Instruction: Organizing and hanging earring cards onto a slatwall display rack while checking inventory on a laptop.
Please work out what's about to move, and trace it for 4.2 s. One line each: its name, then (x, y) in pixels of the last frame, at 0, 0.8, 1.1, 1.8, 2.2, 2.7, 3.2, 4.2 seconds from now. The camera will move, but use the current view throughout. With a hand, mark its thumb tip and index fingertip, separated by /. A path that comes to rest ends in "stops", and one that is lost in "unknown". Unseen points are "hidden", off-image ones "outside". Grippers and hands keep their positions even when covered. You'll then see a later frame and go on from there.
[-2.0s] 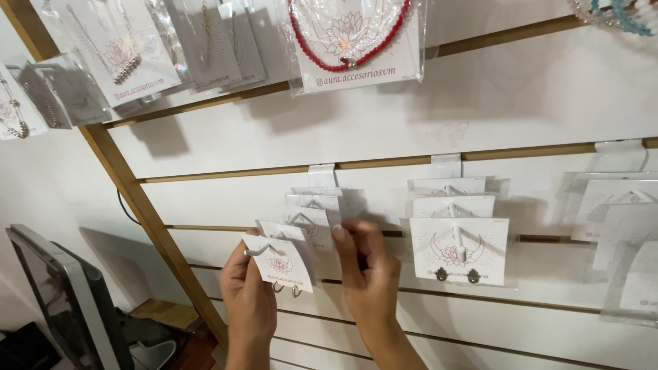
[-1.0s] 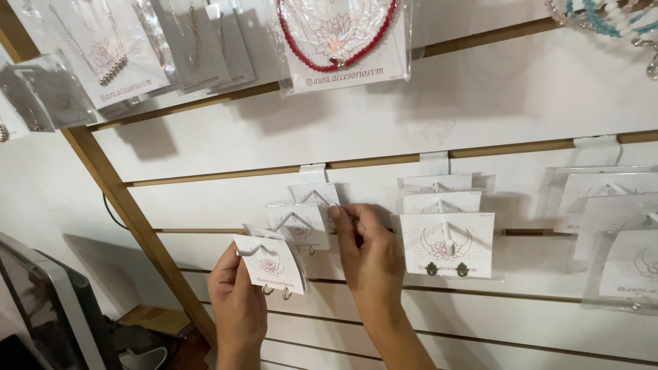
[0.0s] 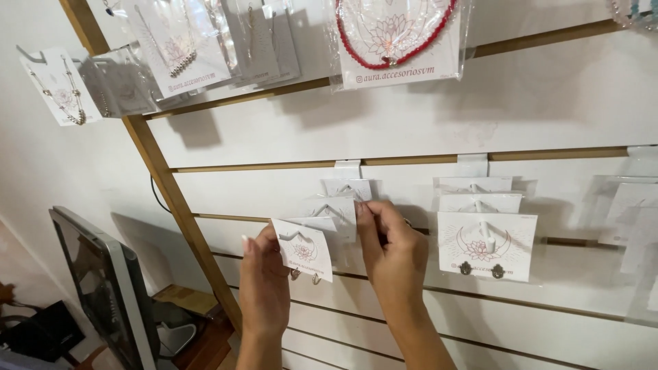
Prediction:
white card with hoop earrings: (303, 250) (271, 260) (235, 275) (243, 276) (258, 264) (280, 255) (273, 265) (280, 289)
bagged card with stud earrings: (317, 226) (303, 275) (265, 283) (264, 279) (276, 273) (297, 264) (293, 260) (287, 269)
white card with small hoop earrings: (333, 216) (330, 213) (329, 221) (332, 219) (327, 218) (305, 249) (260, 303) (273, 289)
bagged card with silver drop earrings: (347, 190) (347, 190) (347, 190) (347, 190) (347, 190) (347, 190) (347, 190) (339, 218)
left hand: (257, 240)/(294, 236) (254, 235)/(268, 254) (216, 256)/(223, 283) (232, 258)/(241, 276) (250, 247)/(256, 267) (274, 238)/(274, 261) (263, 252)/(275, 271) (266, 285)/(279, 284)
right hand: (361, 211)/(357, 220) (341, 214)/(363, 214) (344, 216)/(349, 222) (349, 208)/(357, 209) (335, 210)/(355, 209) (321, 224)/(336, 221) (281, 284)/(302, 291) (339, 209)/(346, 205)

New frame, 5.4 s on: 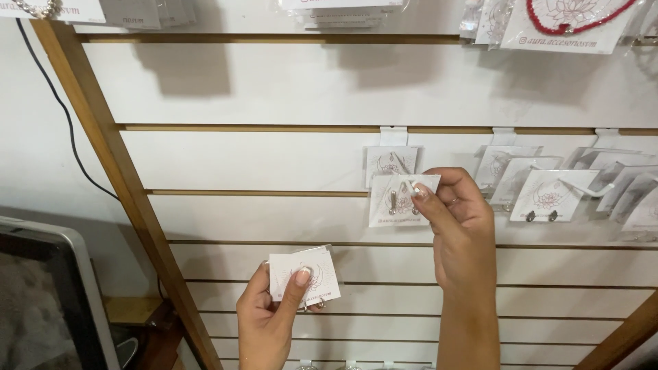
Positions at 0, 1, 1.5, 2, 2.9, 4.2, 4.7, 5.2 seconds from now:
white card with hoop earrings: (317, 273) (310, 321) (327, 322) (315, 309) (325, 270) (384, 241) (411, 222) (392, 190)
bagged card with stud earrings: (323, 251) (333, 290) (338, 285) (335, 282) (344, 255) (330, 245) (330, 249) (326, 257)
white card with small hoop earrings: (296, 277) (342, 318) (374, 313) (410, 242) (408, 221) (390, 163) stops
bagged card with silver drop earrings: (401, 200) (384, 360) (408, 358) (451, 294) (443, 273) (419, 295) (458, 282) (432, 242)
left hand: (303, 272)/(307, 270) (344, 311)/(327, 297) (320, 297)/(333, 295) (302, 287)/(315, 288) (311, 259)/(323, 271) (310, 242)/(319, 243) (304, 242)/(313, 250) (303, 246)/(314, 252)
right hand: (419, 190)/(425, 182) (373, 293)/(375, 302) (396, 298)/(396, 311) (442, 221)/(441, 236) (437, 193)/(454, 235) (413, 242)/(415, 255) (434, 198)/(457, 243) (418, 180)/(418, 204)

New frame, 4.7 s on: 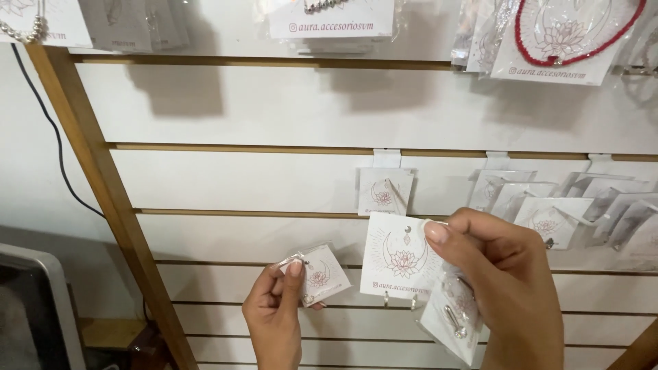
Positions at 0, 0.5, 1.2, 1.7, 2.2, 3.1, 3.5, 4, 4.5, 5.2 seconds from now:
white card with hoop earrings: (400, 257) (386, 216) (387, 183) stops
bagged card with stud earrings: (321, 274) (317, 283) (375, 279) (411, 253) (405, 258) (400, 247) (397, 211) (394, 199) stops
bagged card with silver drop earrings: (452, 317) (426, 270) (433, 336) (444, 321) (438, 327) (433, 300) (415, 292) (416, 293) (407, 258) (398, 226)
left hand: (294, 265)/(304, 273) (293, 270)/(305, 275) (354, 270)/(356, 269) (390, 223)/(393, 218) (389, 220)/(387, 219) (387, 215)/(383, 219) (388, 213)/(364, 190) (377, 264)/(370, 251) (386, 218)/(366, 257) (383, 217)/(380, 216)
right hand: (427, 225)/(451, 273) (411, 204)/(412, 229) (429, 263)/(414, 258) (430, 224)/(440, 269) (424, 229)/(452, 281) (416, 214)/(424, 251) (423, 235)/(415, 224) (439, 276)/(432, 274) (418, 213)/(419, 239) (420, 218)/(424, 207)

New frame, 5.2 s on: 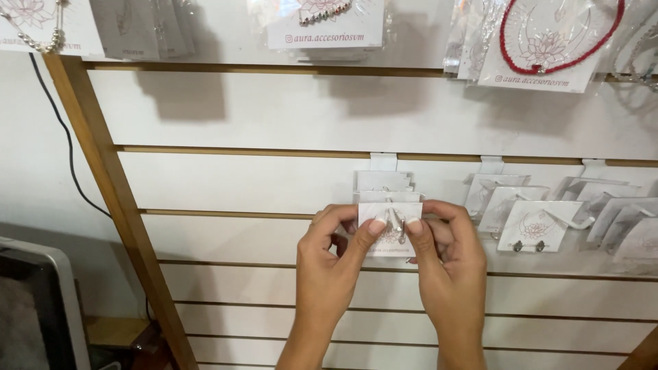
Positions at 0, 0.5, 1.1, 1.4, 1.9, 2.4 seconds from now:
left hand: (377, 220)/(375, 219) (374, 237)/(371, 225) (379, 245)/(369, 232) (377, 242)/(374, 234) (317, 274)/(313, 271) outside
right hand: (413, 222)/(418, 211) (419, 244)/(420, 237) (424, 228)/(420, 222) (412, 231)/(406, 232) (420, 272)/(411, 275) (305, 367)/outside

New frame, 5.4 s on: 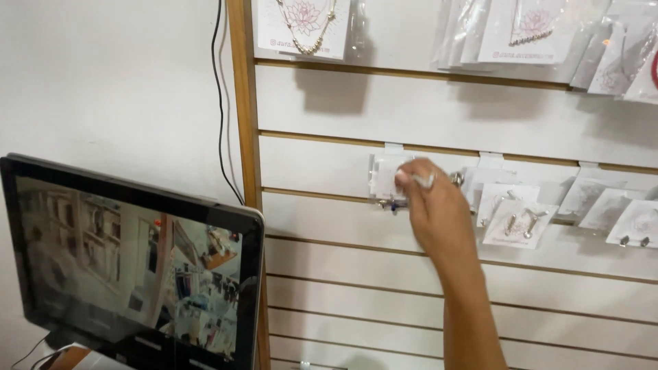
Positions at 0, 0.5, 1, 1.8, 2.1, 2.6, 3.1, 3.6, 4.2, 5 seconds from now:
bagged card with small silver earrings: (391, 178) (391, 178) (396, 188) (413, 209) (403, 214) (412, 209) (414, 216) (408, 216) (419, 215) (435, 214)
bagged white lotus earring card: hidden hidden hidden (385, 177) (385, 177) (382, 179) (392, 189) (394, 190) (388, 190) (417, 185)
right hand: (401, 176)/(398, 181) (408, 212)/(410, 203) (411, 200)/(408, 202) (438, 215)/(423, 216) (441, 218)/(425, 219) (397, 194)/(398, 199) (414, 202)/(410, 213) (412, 203)/(406, 208) (420, 207)/(403, 219) (448, 199)/(412, 181)

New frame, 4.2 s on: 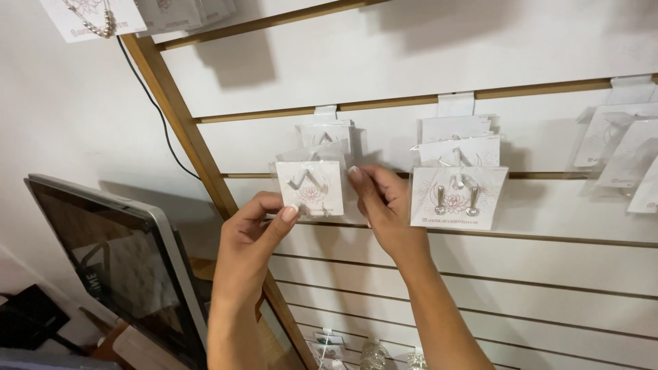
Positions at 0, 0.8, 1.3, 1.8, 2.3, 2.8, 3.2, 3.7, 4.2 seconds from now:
bagged card with small silver earrings: (309, 188) (287, 189) (303, 170) (199, 183) (228, 192) (281, 270) (272, 274) (270, 272) (278, 272)
bagged white lotus earring card: (317, 157) (301, 153) (318, 178) (170, 161) (229, 172) (246, 252) (238, 260) (237, 257) (244, 257)
bagged card with sparkly earrings: (325, 137) (325, 137) (325, 137) (318, 185) (304, 193) (296, 239) (281, 246) (280, 244) (288, 245)
bagged card with colored gem earrings: hidden hidden hidden (311, 144) (311, 144) (311, 144) (304, 151) (299, 153) (293, 178)
left hand: (292, 209)/(300, 209) (258, 169)/(255, 139) (270, 156)/(292, 122) (165, 192)/(185, 167) (229, 211)/(250, 192) (275, 245)/(289, 246) (262, 251)/(279, 251) (259, 248)/(277, 246) (266, 249)/(285, 240)
right hand: (356, 173)/(346, 187) (361, 163)/(347, 142) (357, 180)/(352, 165) (331, 169)/(329, 168) (323, 183)/(316, 179) (326, 215)/(331, 195) (339, 152)/(353, 148) (325, 141)/(340, 146) (337, 141)/(340, 157)

